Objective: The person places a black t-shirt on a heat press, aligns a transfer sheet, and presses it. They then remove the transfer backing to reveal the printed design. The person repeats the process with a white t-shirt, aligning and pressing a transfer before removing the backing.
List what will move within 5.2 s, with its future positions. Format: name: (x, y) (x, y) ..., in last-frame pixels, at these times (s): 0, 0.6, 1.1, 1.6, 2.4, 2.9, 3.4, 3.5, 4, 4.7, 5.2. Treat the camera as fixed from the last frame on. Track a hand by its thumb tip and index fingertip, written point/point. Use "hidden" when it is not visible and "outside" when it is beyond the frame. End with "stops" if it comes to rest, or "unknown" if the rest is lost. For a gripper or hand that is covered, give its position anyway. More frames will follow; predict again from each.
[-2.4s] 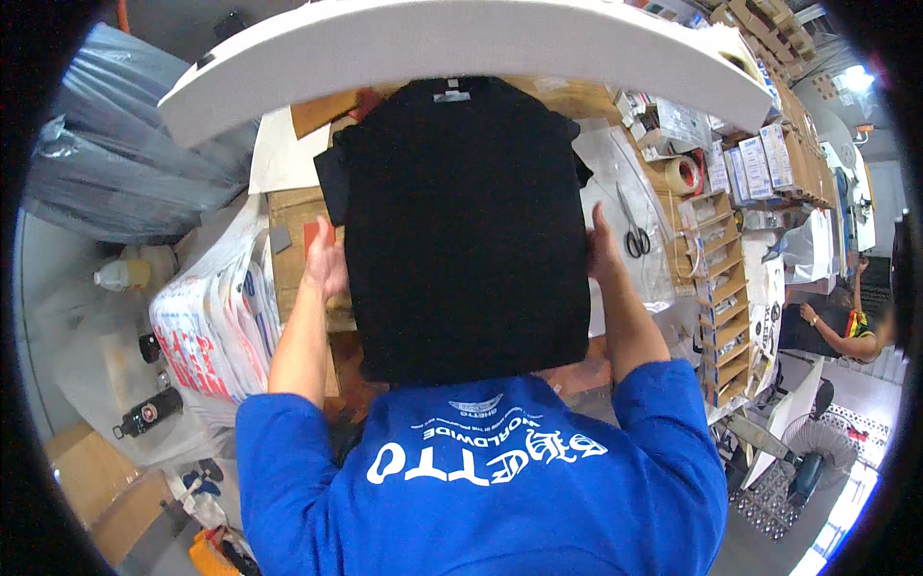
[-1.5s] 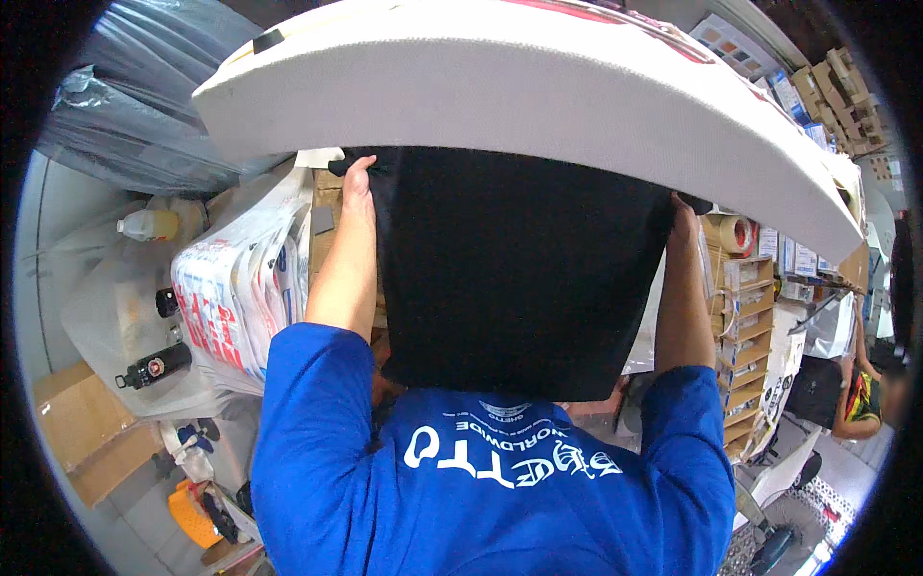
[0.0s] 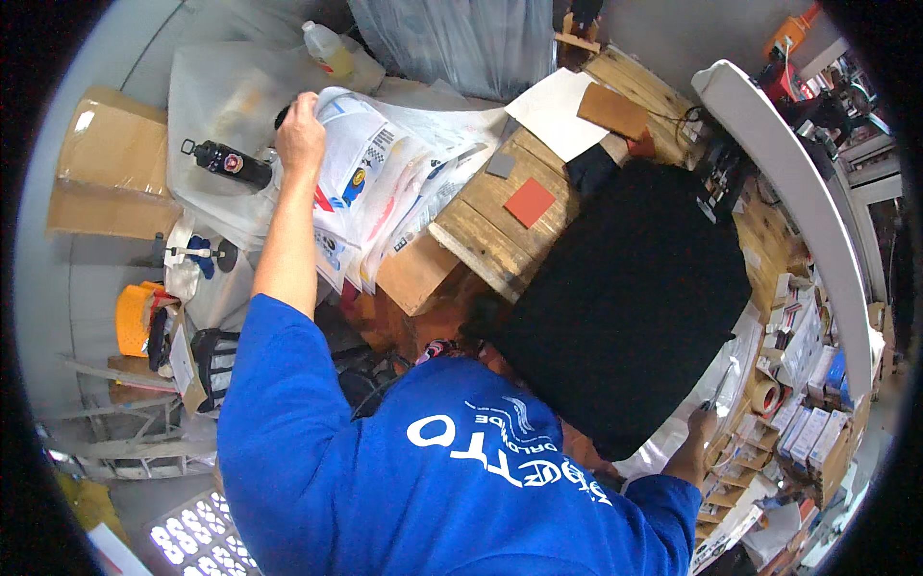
transfer sheet with red lettering and cat design: (353, 166) (353, 165) (605, 273) (597, 221) (642, 336) (643, 339) (643, 343) (642, 346) (643, 351) (637, 335) (657, 308)
black-handled scissors: (714, 396) (719, 413) (664, 458) (649, 450) (591, 437) (589, 433) (610, 426) (612, 424) (632, 411) (686, 371) (676, 426)
left hand: (310, 110)/(312, 98) (275, 50)/(299, 25) (658, 191)/(652, 188) (603, 247)/(597, 214) (602, 395)/(633, 383) (601, 402)/(628, 387) (607, 408)/(621, 411) (608, 410)/(621, 412) (610, 415)/(624, 418) (607, 409)/(631, 374) (600, 298)/(621, 288)
right hand: (703, 402)/(705, 410) (703, 428)/(716, 424) (651, 461)/(668, 452) (637, 457)/(653, 443) (573, 447)/(581, 433) (570, 440)/(575, 426) (600, 425)/(598, 415) (601, 424)/(598, 415) (622, 418)/(620, 406) (681, 372)/(676, 364) (673, 431)/(678, 420)

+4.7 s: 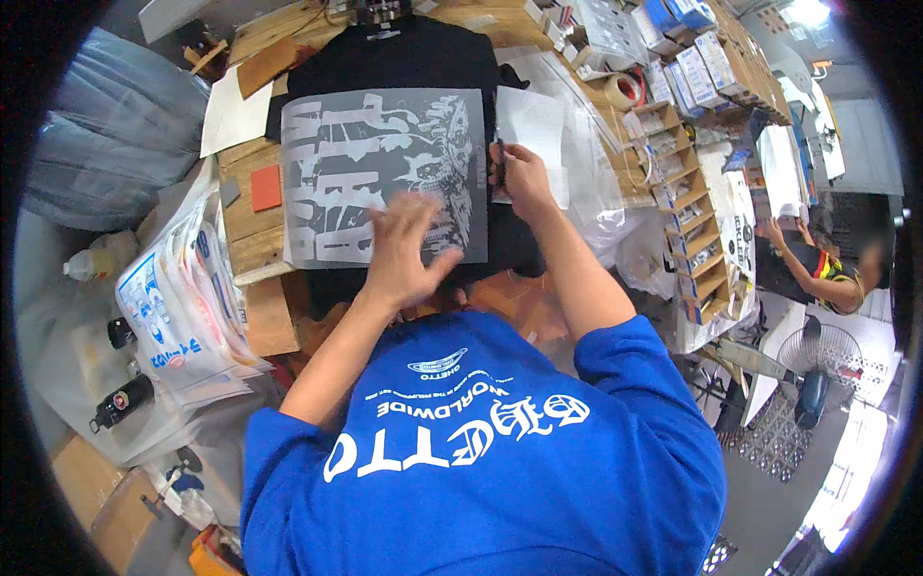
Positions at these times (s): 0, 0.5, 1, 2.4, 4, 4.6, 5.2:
transfer sheet with red lettering and cat design: (384, 176) (395, 140) (400, 151) (403, 165) (399, 189) (404, 222) (370, 177)
black-handled scissors: (499, 147) (563, 191) (488, 277) (489, 204) (488, 130) (510, 103) (582, 166)
left hand: (454, 248)/(438, 203) (364, 187)/(368, 161) (463, 235)/(464, 200) (459, 262)/(470, 253) (457, 313)/(470, 306) (439, 375)/(453, 337) (496, 258)/(511, 215)
right hand: (499, 152)/(489, 152) (564, 197)/(558, 185) (485, 294)/(483, 280) (493, 219)/(484, 219) (487, 138)/(476, 140) (505, 113)/(500, 108) (568, 184)/(582, 172)

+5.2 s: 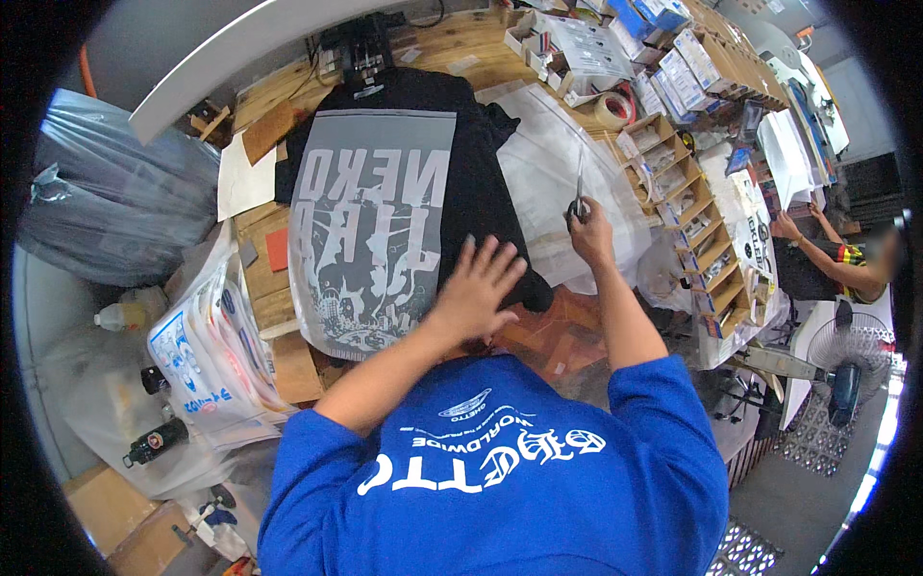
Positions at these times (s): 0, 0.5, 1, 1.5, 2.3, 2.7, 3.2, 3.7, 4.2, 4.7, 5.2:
transfer sheet with red lettering and cat design: (368, 230) (368, 230) (400, 217) (391, 209) (389, 217) (387, 226) (383, 234) (374, 246) (373, 242) (384, 195) (390, 207)
black-handled scissors: (580, 194) (564, 203) (583, 187) (500, 329) (483, 306) (481, 292) (479, 260) (476, 235) (504, 163) (506, 331) (491, 314)
left hand: (500, 299)/(509, 255) (516, 327)/(531, 297) (393, 268)/(380, 226) (442, 249)/(440, 207) (457, 270)/(455, 244) (462, 272)/(467, 261) (456, 282)/(465, 270) (455, 294)/(465, 282) (430, 267)/(394, 237) (423, 248)/(415, 218) (464, 275)/(462, 248)
right hand: (568, 215)/(581, 200) (569, 221)/(574, 205) (587, 207)/(592, 189) (510, 352)/(503, 330) (483, 322)/(481, 303) (483, 303)/(479, 288) (483, 275)/(477, 263) (481, 242)/(474, 233) (504, 160)/(503, 149) (515, 349)/(509, 327) (492, 324)/(488, 306)

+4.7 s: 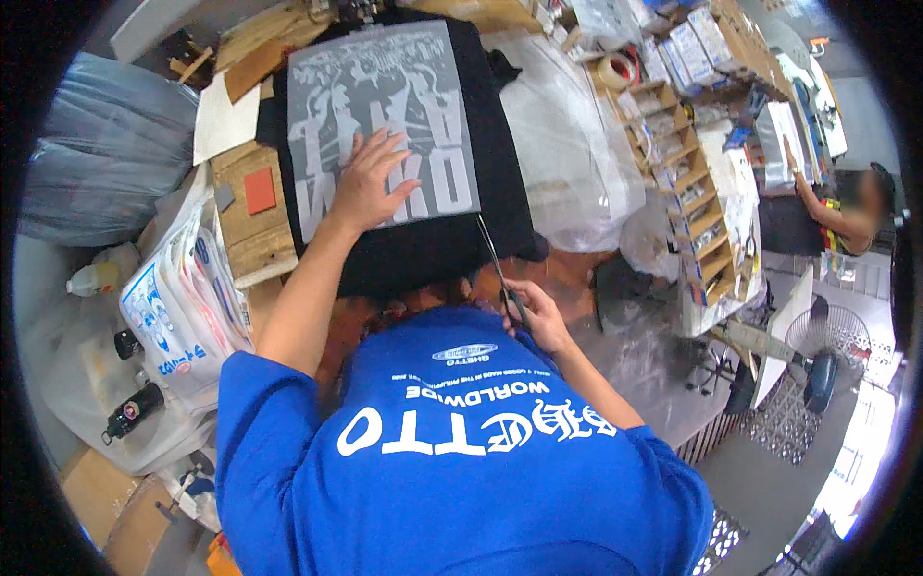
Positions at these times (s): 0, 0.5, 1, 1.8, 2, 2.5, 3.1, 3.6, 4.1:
transfer sheet with red lettering and cat design: (379, 127) (381, 137) (383, 140) (389, 159) (389, 163) (386, 170) (388, 191) (345, 171) (387, 131)
black-handled scissors: (500, 276) (487, 258) (487, 251) (486, 190) (486, 185) (483, 179) (480, 119) (572, 111) (574, 109)
left hand: (416, 186)/(410, 154) (458, 217)/(458, 188) (464, 214)/(470, 200) (467, 240)/(476, 227) (469, 243)/(479, 229) (464, 253)/(473, 240) (439, 296)/(453, 284) (342, 61)/(362, 40) (376, 192)/(359, 156)
right hand: (507, 297)/(501, 274) (485, 270)/(481, 250) (481, 261)/(479, 245) (485, 196)/(478, 188) (484, 188)/(476, 181) (485, 186)/(478, 179) (475, 127)/(471, 121) (575, 128)/(579, 118) (480, 160)/(495, 117)

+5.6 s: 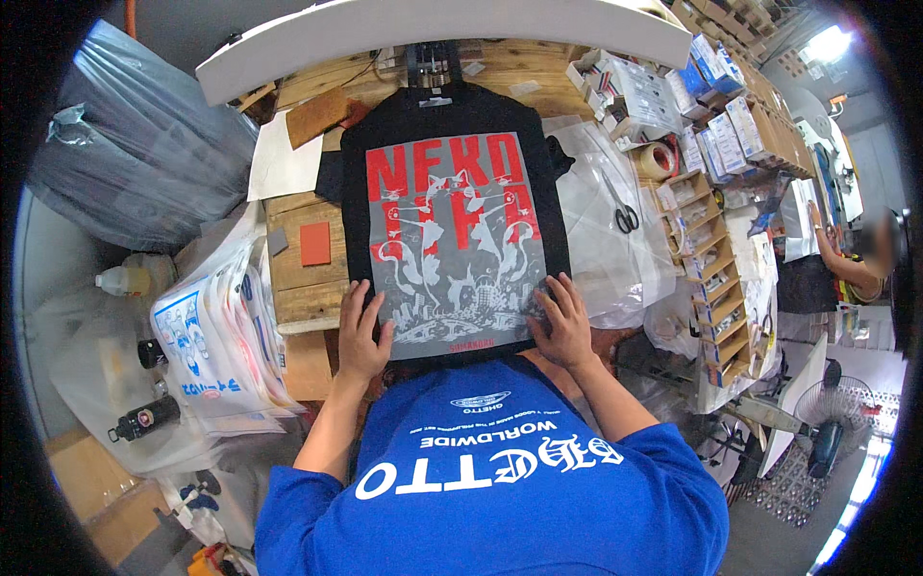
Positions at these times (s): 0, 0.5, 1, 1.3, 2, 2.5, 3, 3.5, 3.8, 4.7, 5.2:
black t-shirt: (450, 223) (450, 223) (457, 246) (459, 250) (458, 229) (455, 225) (461, 222) (452, 220) (453, 215) (453, 215) (454, 245)
left hand: (387, 322)/(383, 296) (379, 293)/(375, 287) (352, 115)/(347, 113) (330, 146)/(327, 140) (373, 120)/(365, 109) (349, 154)/(340, 169) (328, 249)/(328, 255) (362, 344)/(357, 343) (387, 319)/(380, 295) (345, 210)/(341, 205) (338, 125)/(331, 128)
right hand: (532, 321)/(538, 294) (548, 272)/(551, 259) (521, 93)/(529, 81) (527, 101)/(532, 91) (506, 112)/(506, 98) (529, 132)/(542, 140) (542, 207)/(554, 217) (561, 309)/(574, 314) (528, 300)/(539, 268) (549, 183)/(556, 178) (529, 106)/(543, 107)

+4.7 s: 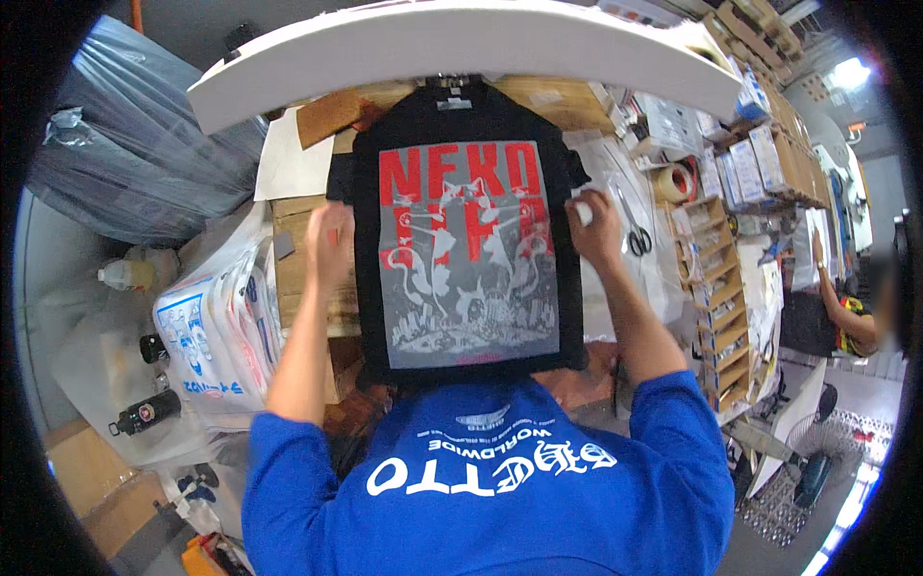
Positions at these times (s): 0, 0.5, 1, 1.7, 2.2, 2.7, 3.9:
black t-shirt: (466, 233) (464, 258) (467, 253) (467, 243) stops
left hand: (355, 221)/(351, 215) (350, 128)/(342, 129) (348, 189)/(363, 218) (298, 180)/(303, 171) (334, 250)/(325, 238) (397, 343)/(394, 324) (316, 260)/(313, 233)
right hand: (566, 204)/(573, 199) (549, 118)/(563, 119) (567, 191)/(559, 212) (618, 153)/(605, 148) (586, 230)/(594, 217) (536, 329)/(547, 301) (623, 246)/(617, 243)

